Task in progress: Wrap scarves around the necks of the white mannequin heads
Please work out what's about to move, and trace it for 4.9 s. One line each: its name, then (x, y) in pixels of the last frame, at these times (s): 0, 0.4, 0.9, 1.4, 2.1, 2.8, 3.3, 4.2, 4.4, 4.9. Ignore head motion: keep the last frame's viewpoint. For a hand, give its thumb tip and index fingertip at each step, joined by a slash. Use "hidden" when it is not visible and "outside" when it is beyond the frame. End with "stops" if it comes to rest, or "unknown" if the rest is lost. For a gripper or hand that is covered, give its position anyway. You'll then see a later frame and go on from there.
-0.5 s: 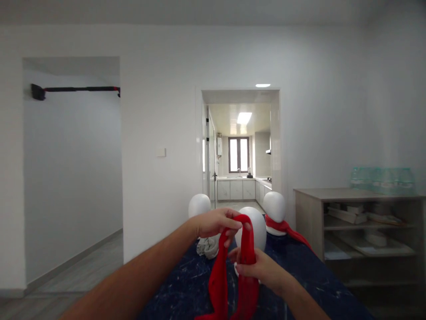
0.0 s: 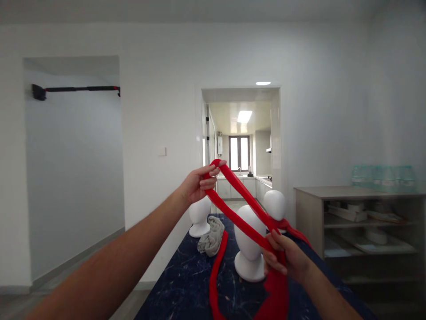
red scarf: (256, 209) (262, 205) (274, 215) (264, 258) (237, 223) (265, 193) (272, 215) (270, 190) (262, 204) (272, 240)
left hand: (218, 169)/(225, 166) (206, 187)/(208, 187) (193, 199)/(194, 203) (261, 268)/(274, 236) (243, 160)/(248, 152) (206, 167)/(204, 159) (211, 195)/(212, 197) (216, 174)/(218, 175) (219, 187)/(219, 189) (214, 240)/(214, 238)
right hand: (270, 231)/(279, 253) (293, 220)/(306, 240) (308, 222)/(317, 239) (270, 236)/(271, 246) (250, 265)/(258, 278) (311, 208)/(321, 222) (315, 223)/(325, 234) (303, 194)/(303, 197) (287, 203)/(287, 205) (288, 234)/(291, 235)

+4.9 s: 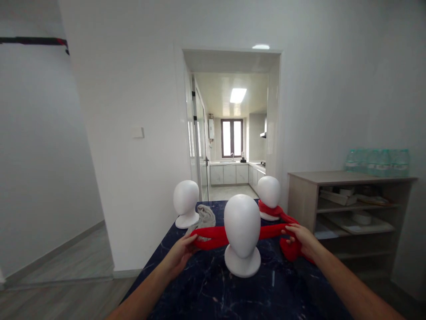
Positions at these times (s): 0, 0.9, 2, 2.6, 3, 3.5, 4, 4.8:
red scarf: (266, 232) (254, 262) (272, 277) (248, 273) (244, 276) (252, 278) (263, 281) (271, 257)
left hand: (200, 236)/(201, 233) (240, 271)/(244, 264) unknown
right hand: (283, 225)/(286, 225) (255, 273)/(256, 274) (249, 267)/(248, 268) (262, 268)/(253, 267) (250, 270)/(246, 274) (253, 292)/(248, 296) (293, 310)/(283, 292) unknown

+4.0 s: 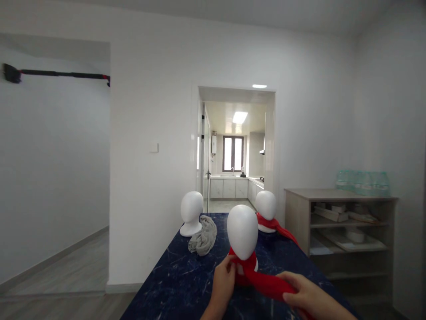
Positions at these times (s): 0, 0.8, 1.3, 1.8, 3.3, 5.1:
red scarf: (260, 279) (267, 262) (278, 270) (279, 260) (282, 245) (284, 245)
white mannequin head: (242, 239) (242, 239) (243, 239) (266, 226) (280, 227) (280, 227)
left hand: (235, 266)/(239, 257) (231, 275)/(232, 249) (230, 277)/(231, 247) (229, 270)/(226, 245) (232, 265)/(229, 254) (196, 221)/(183, 218)

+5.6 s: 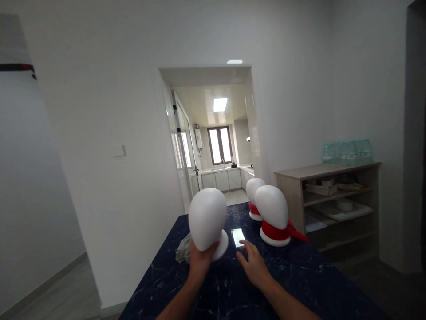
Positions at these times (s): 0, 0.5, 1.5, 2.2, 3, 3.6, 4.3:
white mannequin head: (208, 223) (227, 241) stops
gray scarf: (184, 250) (184, 250) (184, 250) (184, 250) (190, 262) (159, 298) outside
left hand: (217, 240)/(205, 231) (233, 262)/(224, 248) unknown
right hand: (240, 253)/(239, 244) (239, 259)/(236, 249) (234, 276)/(241, 243) (237, 272)/(242, 241) (255, 264)/(249, 239) (213, 305)/(201, 276) (190, 308)/(195, 297)

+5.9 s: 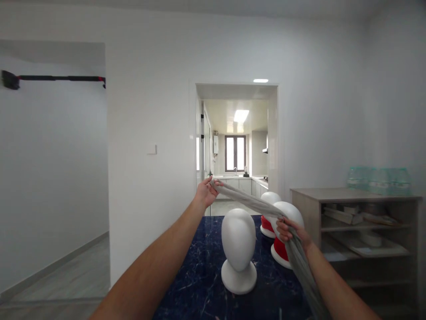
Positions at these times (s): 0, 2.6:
gray scarf: (270, 212) (251, 299)
left hand: (213, 178)/(216, 178) (251, 290)/(253, 277)

